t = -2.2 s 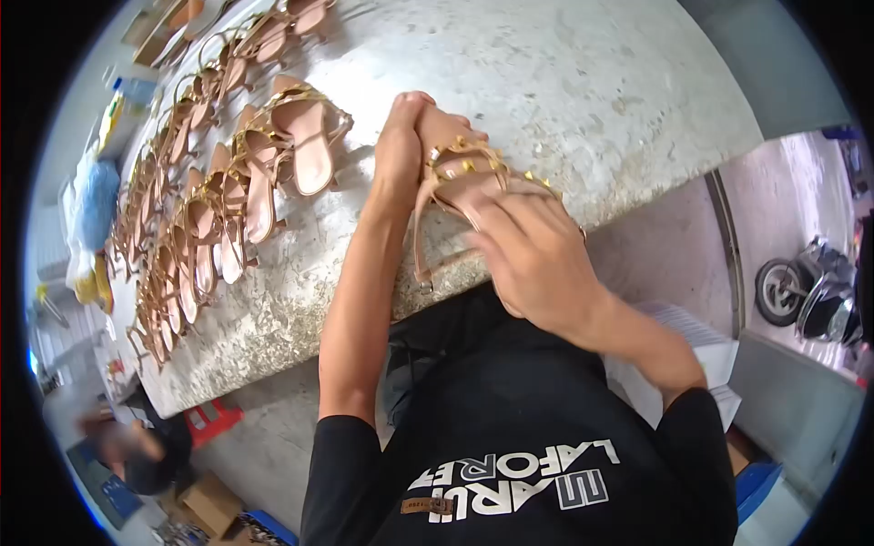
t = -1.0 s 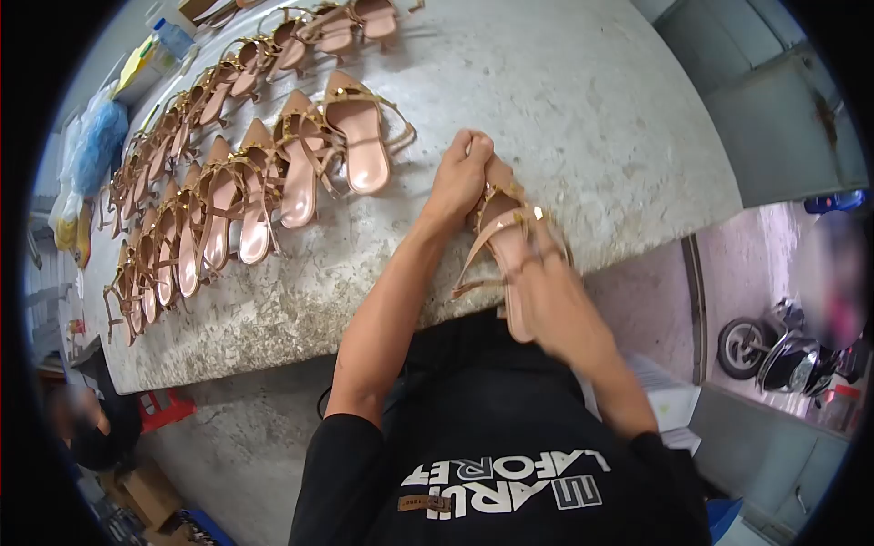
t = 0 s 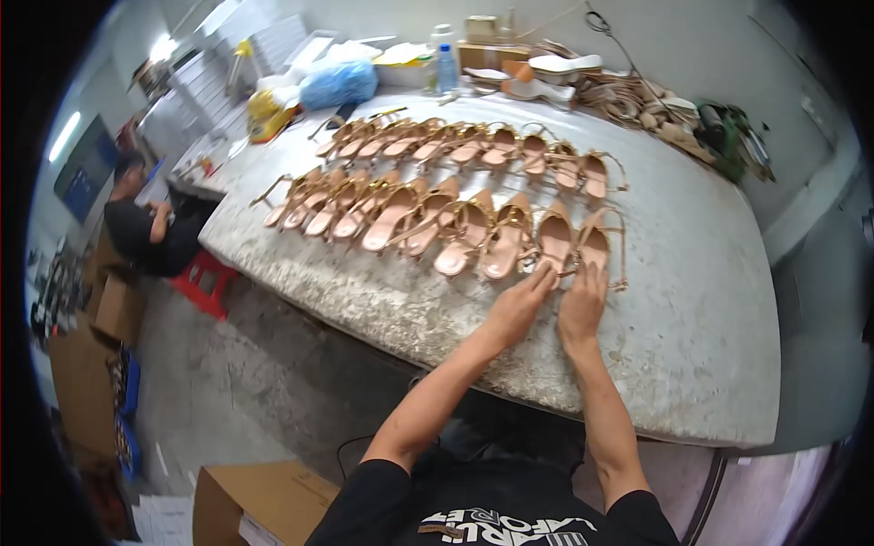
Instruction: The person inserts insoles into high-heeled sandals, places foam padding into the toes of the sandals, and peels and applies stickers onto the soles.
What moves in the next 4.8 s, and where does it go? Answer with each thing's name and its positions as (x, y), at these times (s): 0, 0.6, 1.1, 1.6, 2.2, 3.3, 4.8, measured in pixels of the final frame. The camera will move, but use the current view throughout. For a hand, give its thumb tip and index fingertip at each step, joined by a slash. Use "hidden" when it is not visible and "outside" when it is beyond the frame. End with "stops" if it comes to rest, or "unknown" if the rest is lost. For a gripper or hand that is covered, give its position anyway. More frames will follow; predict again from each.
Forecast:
stack of white foam pads: hidden hidden hidden hidden hidden (172, 181) (232, 161)
left hand: (533, 298)/(552, 269) (427, 363)/(443, 337) (281, 448)/(295, 467) (208, 347)/(219, 374) (264, 163)/(259, 157) (151, 166)/(190, 162) (212, 179)/(226, 142)
right hand: (579, 283)/(585, 262) (564, 296)/(572, 275) (448, 354)/(470, 352) (435, 349)/(461, 349) (278, 72)/(263, 61) (197, 172)/(203, 189) (246, 144)/(271, 137)

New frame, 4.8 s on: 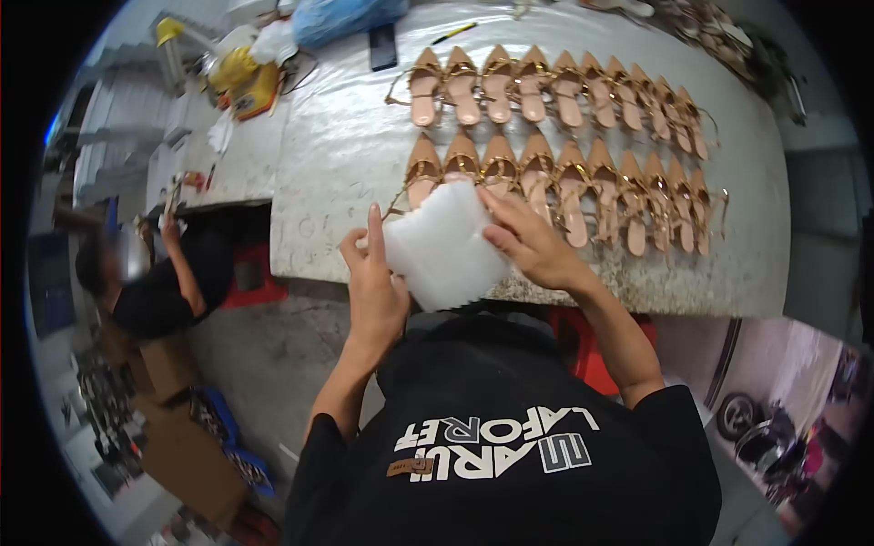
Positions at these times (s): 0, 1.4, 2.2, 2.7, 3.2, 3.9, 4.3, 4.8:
stack of white foam pads: (444, 248) (421, 120) (422, 106) (472, 98) (440, 89) (455, 83) (475, 79) (498, 69)
white foam pad: hidden hidden hidden (512, 30) (471, 78) (456, 75) stops
left hand: (391, 270)/(377, 212) (420, 134)/(403, 87) (421, 117)/(392, 84) (463, 83)/(448, 80) (403, 86)/(439, 72) (431, 75)/(459, 76) (494, 90)/(443, 65) (468, 58)/(494, 53)
right hand: (483, 232)/(481, 189) (446, 73)/(430, 73) (429, 55)/(410, 30) (521, 40)/(499, 22) (483, 74)/(475, 73) (462, 66)/(445, 53) (500, 102)/(510, 71) (527, 54)/(515, 52)

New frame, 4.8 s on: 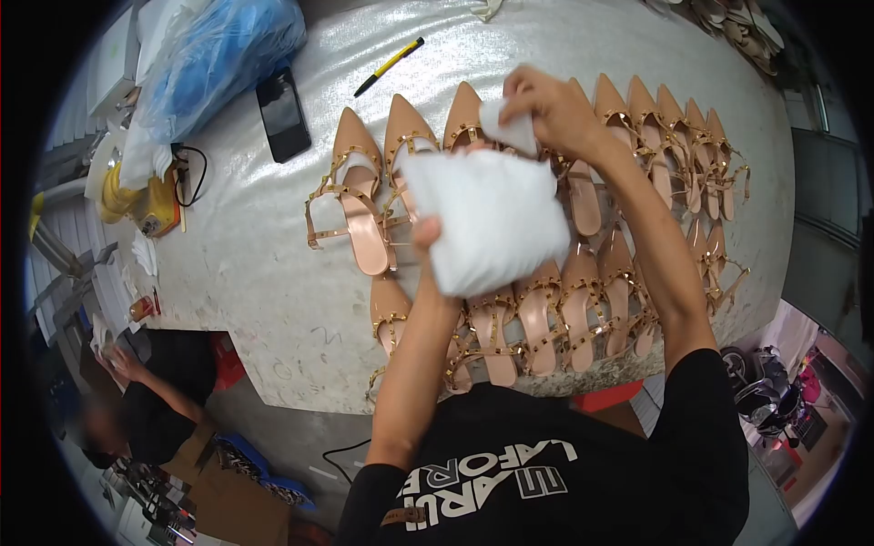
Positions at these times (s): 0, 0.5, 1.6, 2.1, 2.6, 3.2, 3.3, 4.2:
stack of white foam pads: (489, 221) (514, 192) (497, 225) (529, 229) (549, 222) (512, 226) (486, 237) (478, 292)
white foam pad: (508, 126) (523, 108) (521, 119) (539, 109) (515, 128) (547, 78) (520, 134) (469, 148)
left hand: (430, 226)/(471, 154) (486, 193)/(505, 163) (454, 227)/(489, 178) (510, 227)/(521, 192) (539, 228)/(506, 175) (481, 233)/(503, 177) (458, 251)/(493, 180) (512, 311)/(402, 247)
right hand: (522, 118)/(503, 120) (540, 119)/(516, 109) (528, 126)/(510, 113) (549, 110)/(532, 102) (512, 131)/(507, 128) (536, 92)/(527, 66) (529, 135)/(504, 128) (528, 303)/(539, 195)

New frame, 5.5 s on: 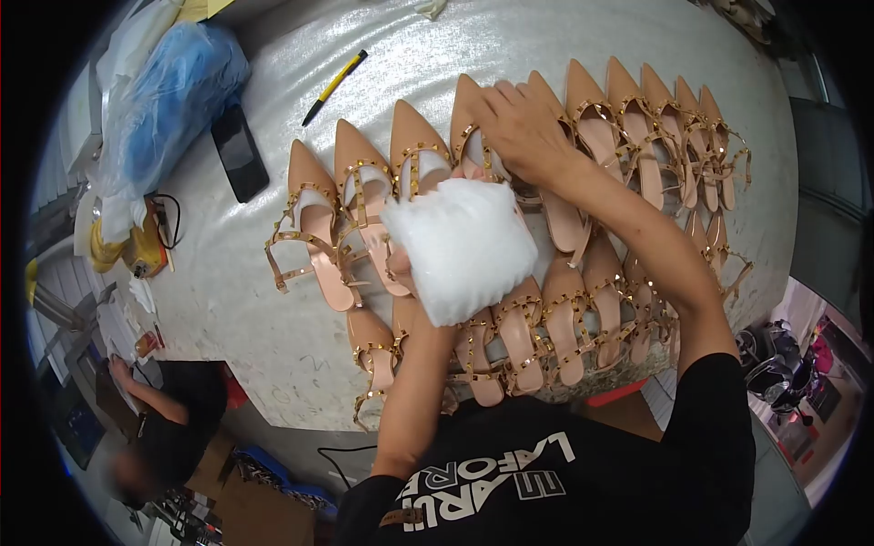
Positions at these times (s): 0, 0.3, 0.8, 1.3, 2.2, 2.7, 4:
stack of white foam pads: (462, 248) (495, 312) (593, 281) (559, 257) (588, 277) (563, 402) (610, 210)
white foam pad: hidden hidden (667, 230) (541, 150) (537, 127) (545, 124) (545, 124)
left hand: (427, 235)/(455, 178) (469, 323)/(474, 212) (608, 285)/(529, 205) (535, 246)/(556, 176) (585, 288)/(586, 205) (564, 440)/(504, 328) (569, 223)/(596, 153)
right hand: (496, 122)/(476, 113) (492, 132)/(463, 97) (671, 253)/(696, 211) (561, 145)/(552, 134) (547, 102)/(530, 72) (582, 427)/(629, 371) (633, 144)/(621, 137)

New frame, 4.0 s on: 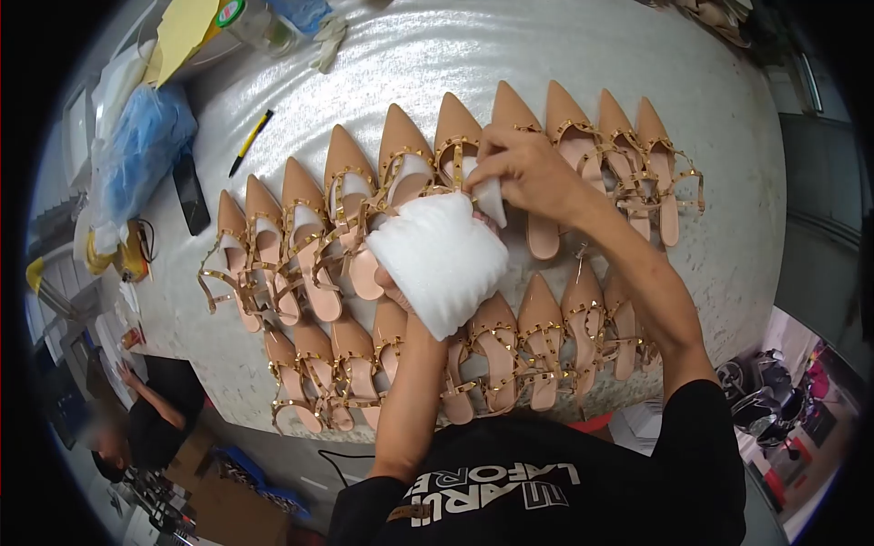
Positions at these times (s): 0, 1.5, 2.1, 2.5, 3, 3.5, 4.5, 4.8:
stack of white foam pads: (440, 262) (515, 244) (559, 266) (571, 288) (620, 275) (607, 212) (618, 258) (656, 258)
white foam pad: (486, 194) (465, 154) stops
white foam pad: hidden (551, 176) (533, 153) (522, 140) stops
white foam pad: hidden hidden hidden hidden (632, 295) (620, 151) (575, 135) (575, 135)
left hand: (374, 279)/(440, 198) (470, 234)/(517, 165) (554, 261)/(547, 210) (594, 314)/(519, 234) (638, 311)/(592, 208) (585, 199)/(607, 154) (628, 274)/(539, 209) (683, 285)/(637, 211)
right hand: (491, 182)/(468, 178) (553, 174)/(542, 170) (514, 127)/(495, 107) (586, 331)/(613, 250) (640, 333)/(652, 259) (639, 151)/(621, 146) (649, 289)/(674, 214) (702, 287)/(706, 251)

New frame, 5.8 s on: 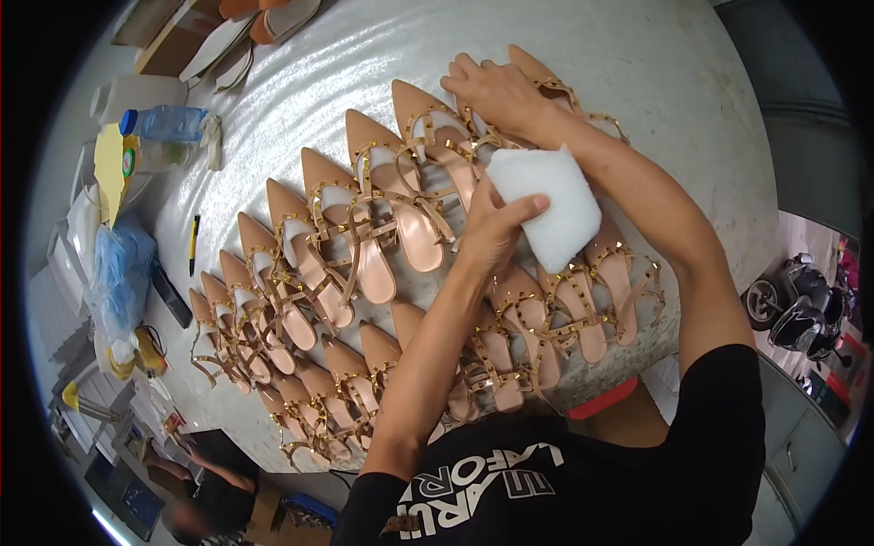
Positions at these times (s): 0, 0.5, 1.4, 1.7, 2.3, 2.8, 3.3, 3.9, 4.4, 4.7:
stack of white foam pads: (549, 205) (585, 252) (614, 215) (613, 206) (522, 439) (610, 445) (644, 367) (642, 362) (647, 369) (601, 427)
white foam pad: (481, 123) (495, 111) (495, 111) (495, 111) (495, 111) (495, 111) (495, 111) hidden hidden hidden
white foam pad: hidden (622, 259) (546, 109) (538, 97) (553, 101) (553, 101) (553, 101) hidden hidden hidden
white foam pad: hidden hidden hidden hidden hidden hidden (668, 281) (612, 283) (611, 267) (649, 337)
left hand: (550, 202)/(533, 161) (614, 288)/(544, 198) (619, 228)/(598, 178) (617, 234)/(600, 178) (533, 483)/(496, 398) (631, 459)/(597, 396) (631, 386)/(639, 326) (625, 381)/(629, 326) (631, 392)/(632, 334) (625, 433)/(588, 397)
right hand: (478, 99)/(453, 84) (616, 291)/(629, 232) (538, 92)/(531, 75) (535, 86)/(511, 57) (538, 457)/(569, 407) (630, 460)/(650, 433) (674, 266)/(661, 271) (619, 262)/(616, 256) (614, 245)/(606, 219) (622, 453)/(623, 404)

